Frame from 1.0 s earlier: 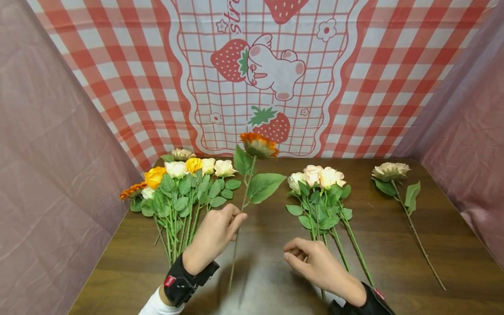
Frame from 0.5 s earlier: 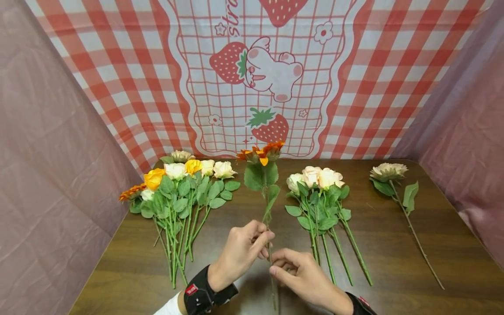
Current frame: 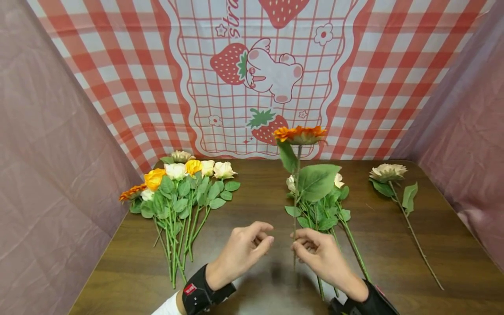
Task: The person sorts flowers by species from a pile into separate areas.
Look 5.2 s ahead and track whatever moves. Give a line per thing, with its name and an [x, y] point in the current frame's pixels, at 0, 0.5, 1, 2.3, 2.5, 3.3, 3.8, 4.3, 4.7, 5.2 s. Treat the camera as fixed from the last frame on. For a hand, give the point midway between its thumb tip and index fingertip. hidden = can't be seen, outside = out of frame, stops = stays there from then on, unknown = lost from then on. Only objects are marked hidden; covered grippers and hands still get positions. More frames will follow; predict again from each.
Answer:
orange sunflower: [298, 179] [388, 161] [404, 186] [385, 206] stops
pale peach rose: [202, 188] [202, 188] [202, 188] [202, 188] [202, 188] [202, 188] [203, 190] [211, 180] [247, 178] [300, 194]
left hand: [278, 234] [275, 232] [274, 230] [203, 244] [197, 248] [186, 245] [189, 244] [200, 240] [239, 256] [278, 278]
right hand: [298, 240] [389, 211] [415, 236] [412, 259] [410, 257] [339, 252] [317, 257] [308, 259] [279, 255] [279, 253]

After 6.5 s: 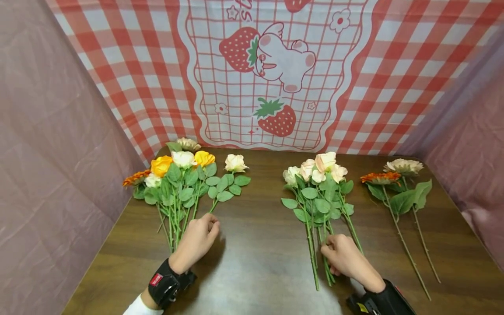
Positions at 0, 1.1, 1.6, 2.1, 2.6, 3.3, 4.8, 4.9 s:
pale peach rose: [324, 192] [326, 203] [312, 209] stops
pale peach rose: [225, 185] [227, 185] [228, 179] [249, 171] [295, 187] [349, 189] [331, 198] [332, 199]
left hand: [224, 221] [212, 224] [217, 222] [243, 225] [279, 250] [265, 248] [250, 243] [249, 243]
right hand: [330, 248] [332, 255] [334, 246] [297, 246] [280, 245] [347, 226] [334, 231] [332, 233]

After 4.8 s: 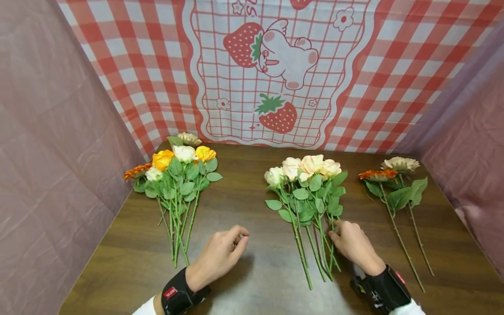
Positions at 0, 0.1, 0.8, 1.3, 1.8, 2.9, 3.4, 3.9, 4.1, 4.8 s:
yellow-orange rose: [201, 177] [201, 177] [201, 177] [201, 177] [201, 177] [256, 170] [312, 191] [354, 170] [358, 169] [338, 179]
left hand: [253, 236] [251, 235] [239, 230] [216, 223] [198, 218] [254, 229] [293, 256] [276, 243] [271, 242] [266, 241]
right hand: [333, 225] [332, 227] [331, 225] [332, 224] [335, 227] [293, 240] [294, 239] [348, 212] [359, 212] [346, 215]

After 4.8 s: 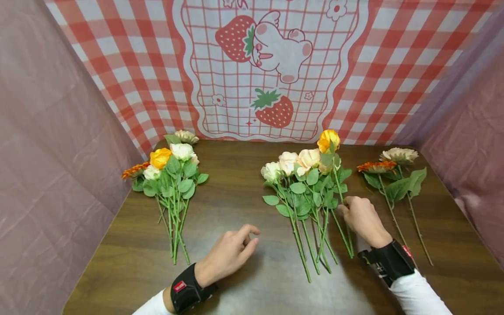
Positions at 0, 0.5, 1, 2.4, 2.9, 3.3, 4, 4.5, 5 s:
yellow-orange rose: [335, 172] [325, 179] [318, 180] stops
large orange rose: [166, 179] [166, 179] [166, 179] [166, 179] [166, 179] [166, 179] [165, 181] [169, 178] [183, 155]
left hand: [264, 236] [262, 234] [260, 233] [233, 228] [225, 228] [216, 224] [184, 220] [179, 210] [196, 201]
right hand: [344, 209] [333, 213] [323, 214] [321, 219] [316, 222] [311, 223] [316, 225] [320, 229] [301, 229]

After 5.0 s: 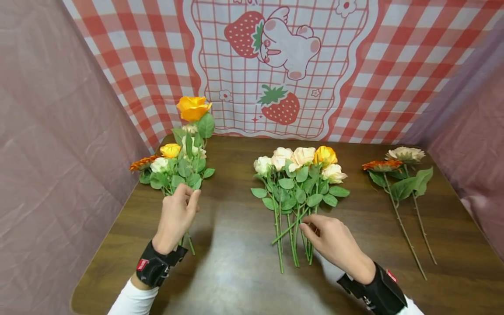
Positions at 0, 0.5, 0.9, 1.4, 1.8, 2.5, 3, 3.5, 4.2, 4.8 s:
large orange rose: [191, 149] [274, 174] [301, 190] [298, 173] [298, 178] [294, 179] stops
white rose: [188, 168] [188, 168] [188, 168] [188, 168] [188, 168] [188, 168] [188, 168] [190, 168] [215, 152] [283, 182]
left hand: [203, 194] [270, 227] [290, 242] [259, 230] [227, 222] [223, 224] [203, 213] [195, 206] [224, 199] [283, 232]
right hand: [305, 224] [286, 220] [296, 225] [298, 199] [298, 201] [296, 207] [295, 213] [300, 230] [285, 236] [275, 246]

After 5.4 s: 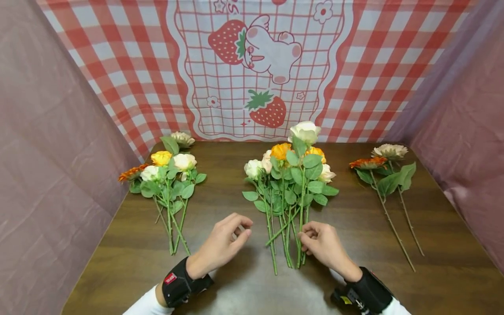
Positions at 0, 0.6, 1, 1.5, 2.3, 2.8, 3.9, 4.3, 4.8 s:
small yellow-orange rose: [166, 180] [166, 180] [166, 179] [167, 181] [182, 181] [177, 175] [267, 170] [278, 172] [283, 176]
left hand: [257, 228] [207, 214] [179, 218] [175, 221] [190, 220] [186, 217] [270, 234] [281, 233] [284, 225]
right hand: [302, 233] [306, 230] [308, 235] [302, 237] [300, 239] [299, 238] [270, 251] [275, 254] [284, 248]

